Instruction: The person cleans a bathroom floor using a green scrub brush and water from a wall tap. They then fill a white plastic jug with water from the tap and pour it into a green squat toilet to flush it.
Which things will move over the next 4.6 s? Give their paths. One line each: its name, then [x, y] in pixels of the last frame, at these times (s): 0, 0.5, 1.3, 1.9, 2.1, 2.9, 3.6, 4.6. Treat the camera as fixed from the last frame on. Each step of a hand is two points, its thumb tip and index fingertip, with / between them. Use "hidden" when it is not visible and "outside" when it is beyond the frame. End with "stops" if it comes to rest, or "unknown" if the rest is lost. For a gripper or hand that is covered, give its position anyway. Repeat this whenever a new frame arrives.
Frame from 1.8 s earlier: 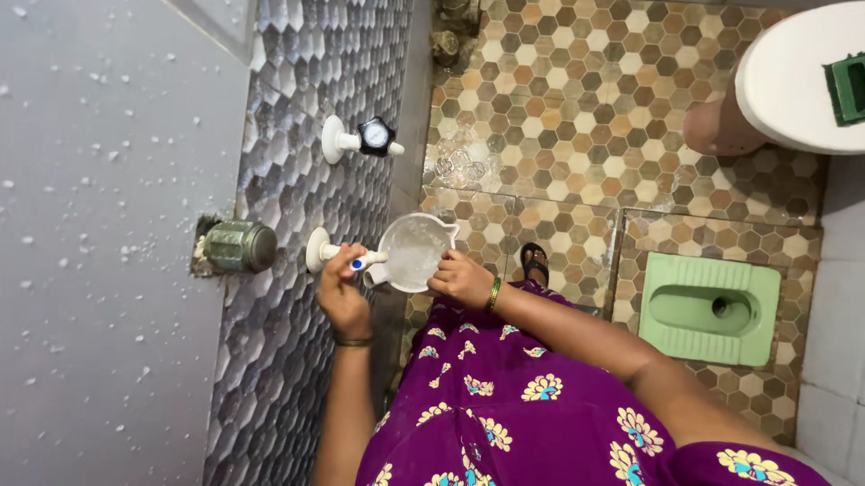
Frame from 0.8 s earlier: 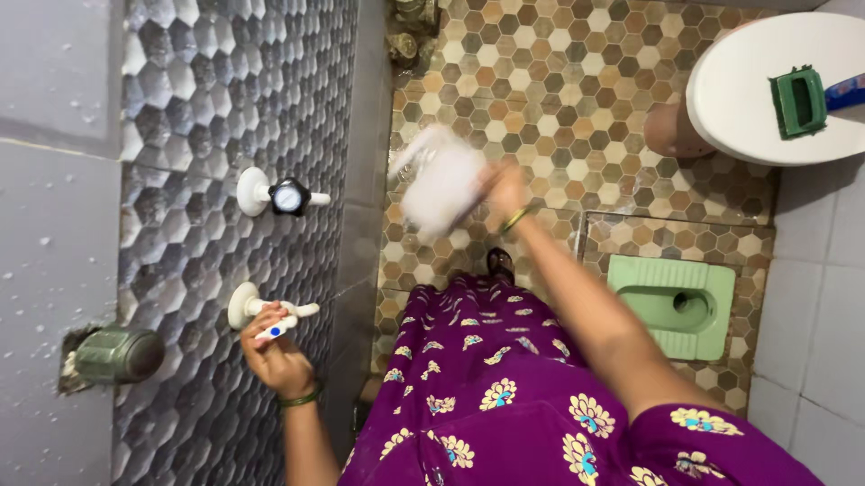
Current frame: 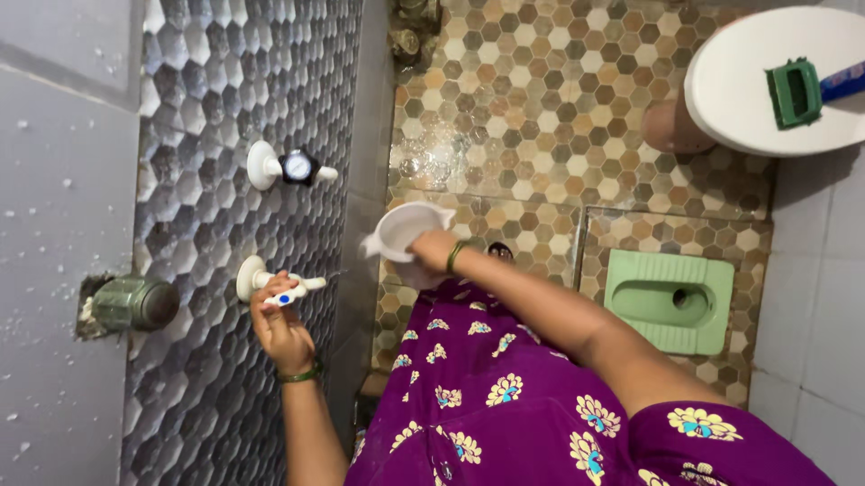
white plastic jug: [409, 240] [361, 279] [359, 279] [355, 280] [357, 280] [360, 279] [364, 281] [369, 282]
left hand: [263, 305]/[282, 290] [320, 286]/[311, 272] [295, 287]/[276, 269] [301, 284]/[270, 305] [287, 272]/[279, 303] [296, 277]/[282, 265] [271, 291]/[275, 276] [314, 277]/[312, 284]
right hand: [423, 264]/[411, 254] [381, 315]/[375, 314] [376, 317]/[372, 317] [376, 315]/[378, 316] [378, 316]/[379, 316] [385, 315]/[386, 314] stops

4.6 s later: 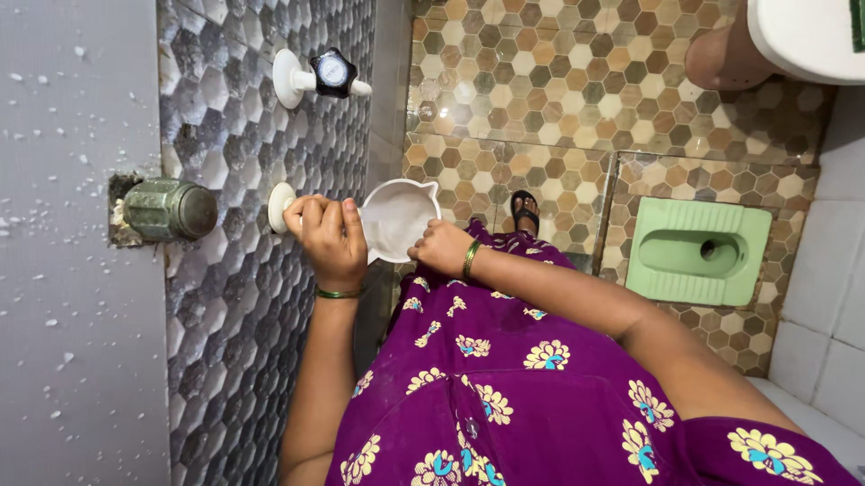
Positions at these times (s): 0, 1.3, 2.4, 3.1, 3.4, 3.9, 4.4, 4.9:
white plastic jug: [400, 220] [409, 209] [406, 199] [391, 203] [391, 204] [388, 229] [456, 128] outside
left hand: [351, 203]/[349, 212] [344, 211]/[344, 191] [303, 207]/[324, 208] [316, 224]/[319, 205] [315, 193]/[335, 195] [313, 230]/[324, 211] [304, 236]/[315, 228] [300, 237]/[310, 228]
right hand: [424, 257]/[423, 256] [430, 247]/[427, 244] [431, 239]/[428, 235] [422, 240]/[417, 236] [422, 242]/[418, 237] [426, 261]/[422, 255] [490, 117]/[492, 108] outside

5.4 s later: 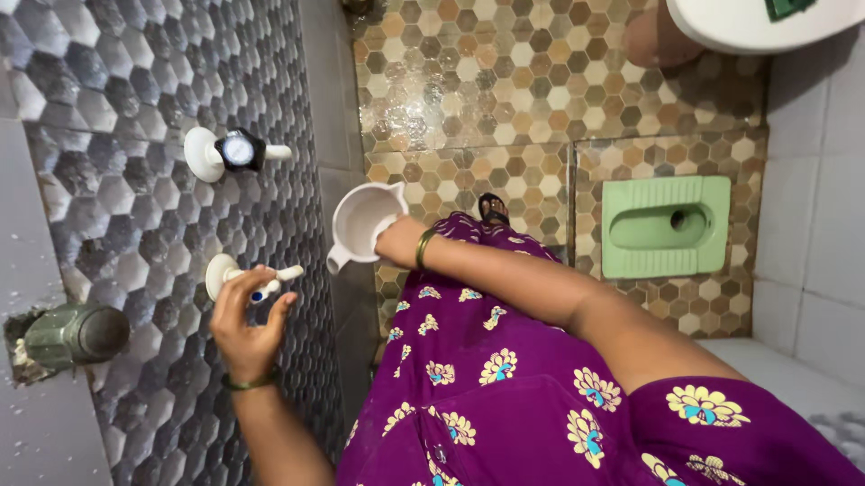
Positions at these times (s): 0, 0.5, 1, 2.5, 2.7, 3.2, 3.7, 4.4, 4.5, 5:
white plastic jug: [368, 224] [339, 260] [333, 265] [334, 264] [335, 264] [337, 268] [339, 266] [340, 268] [340, 268] [346, 256]
left hand: [290, 290]/[270, 275] [284, 273]/[293, 264] [263, 271]/[260, 263] [239, 292]/[242, 281] [262, 273]/[260, 259] [245, 277]/[251, 269] [245, 284]/[254, 272] [270, 266]/[270, 267] [271, 267]/[269, 267] [284, 268]/[280, 270]
right hand: [390, 257]/[390, 254] [366, 294]/[368, 293] [361, 300]/[362, 298] [366, 293]/[369, 293] [367, 295]/[371, 295] [368, 298]/[371, 298] [369, 297]/[372, 296] [368, 298]/[370, 297] [368, 298]/[371, 297] [369, 289]/[371, 288]

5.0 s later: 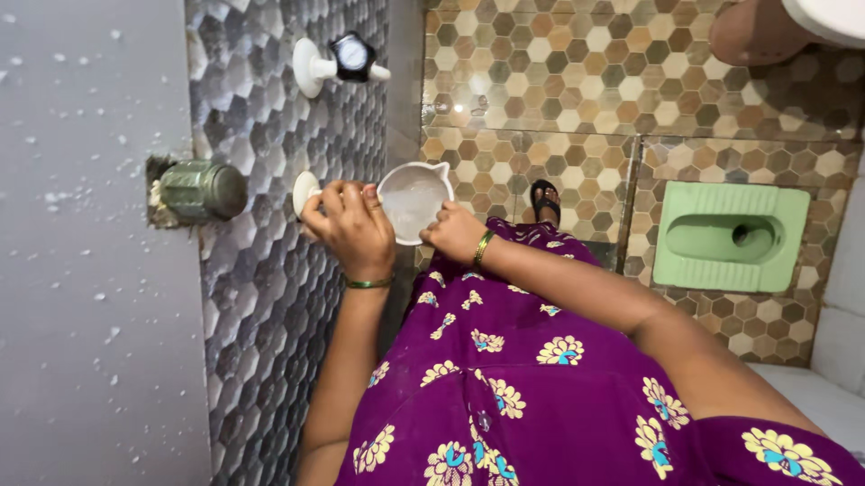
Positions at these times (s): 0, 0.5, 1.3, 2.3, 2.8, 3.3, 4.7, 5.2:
white plastic jug: [414, 204] [415, 189] [415, 190] [409, 193] [425, 193] [686, 200] [386, 201] [390, 217]
white tap handle with blue dot: hidden [366, 211] [348, 209] [348, 210] [339, 214] [343, 210] [351, 201] [350, 204]
left hand: [371, 188]/[365, 192] [366, 204]/[362, 187] [341, 175]/[354, 187] [337, 177]/[353, 180] [322, 212]/[337, 200] [324, 213]/[340, 202] [363, 194]/[354, 194] [367, 198]/[348, 176]
right hand: [431, 240]/[434, 239] [435, 230]/[434, 227] [440, 229]/[439, 226] [437, 231]/[434, 227] [445, 235]/[440, 228] [718, 224]/[721, 232] [413, 242]/[417, 242] [417, 255]/[421, 256]

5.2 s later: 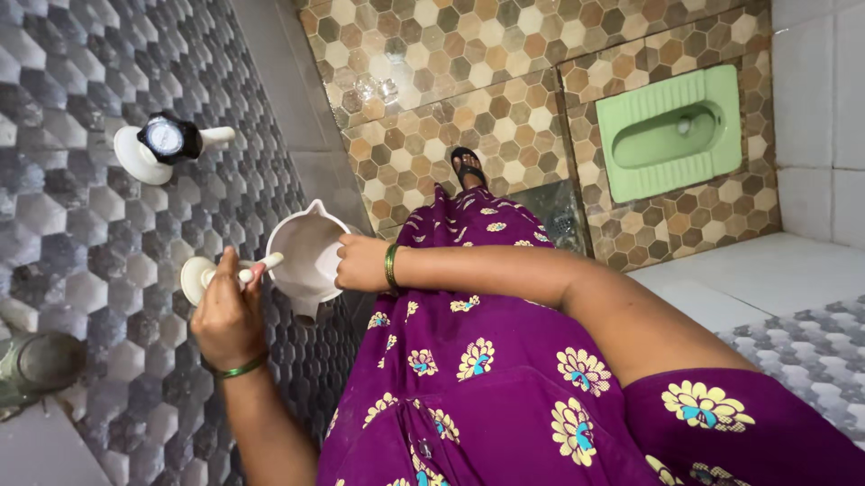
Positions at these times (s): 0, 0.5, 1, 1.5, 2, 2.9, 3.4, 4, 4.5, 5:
white plastic jug: [309, 258] [306, 256] [310, 255] [308, 261] [311, 257] [315, 255] [322, 254] [323, 250] [327, 237] [325, 231]
left hand: [259, 263]/[229, 250] [207, 274]/[202, 252] [217, 286]/[219, 258] [221, 287]/[225, 272] [233, 261]/[241, 249] [218, 290]/[223, 271] [220, 290]/[225, 271] [222, 289]/[229, 273] [224, 278]/[238, 273] [245, 244]/[263, 252]
right hand: [351, 283]/[356, 282] [347, 283]/[351, 280] [350, 281]/[353, 276] [350, 284]/[352, 281] [354, 280]/[354, 279] [356, 278]/[358, 276] [361, 279]/[362, 277] [361, 275]/[362, 274] [362, 266]/[360, 265] [363, 261]/[360, 258]

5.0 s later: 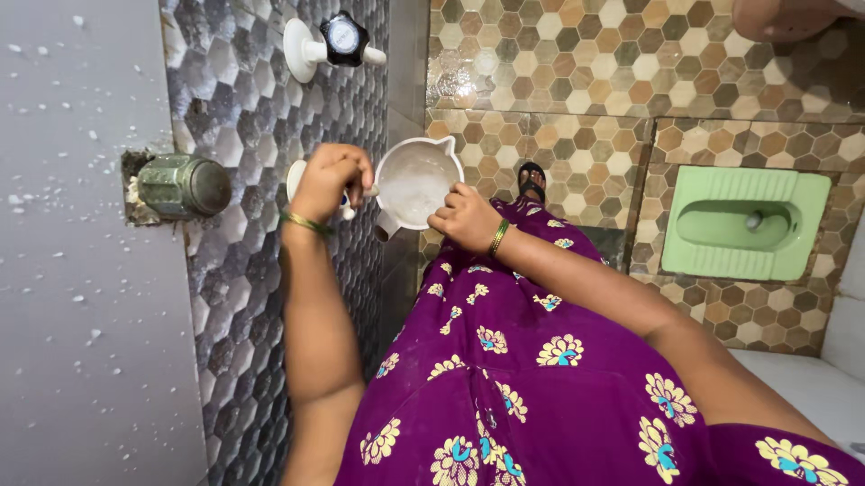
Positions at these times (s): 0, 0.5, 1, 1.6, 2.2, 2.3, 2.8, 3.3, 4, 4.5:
white plastic jug: [418, 184] [415, 179] [401, 183] [400, 182] [397, 188] [407, 187] [618, 246] [695, 427] [543, 159] [400, 199]
white tap handle with blue dot: [347, 207] [341, 199] [338, 196] [339, 198] [341, 200] [333, 198] [316, 195] [316, 198] [320, 203] [333, 199]
left hand: [355, 165]/[368, 179] [344, 209]/[331, 187] [334, 161]/[355, 179] [325, 209]/[328, 193] [328, 173]/[348, 176] [337, 192]/[336, 181] [293, 191]/[314, 182] [293, 189]/[310, 185] [336, 184]/[332, 176] [348, 200]/[324, 188]
right hand: [441, 224]/[439, 221] [437, 221]/[434, 218] [427, 227]/[424, 221] [428, 227]/[426, 220] [424, 236]/[422, 227] [430, 236]/[429, 227] [612, 278]/[610, 280] [723, 387]/[737, 394] [522, 192]/[526, 191] [417, 237]/[422, 238]

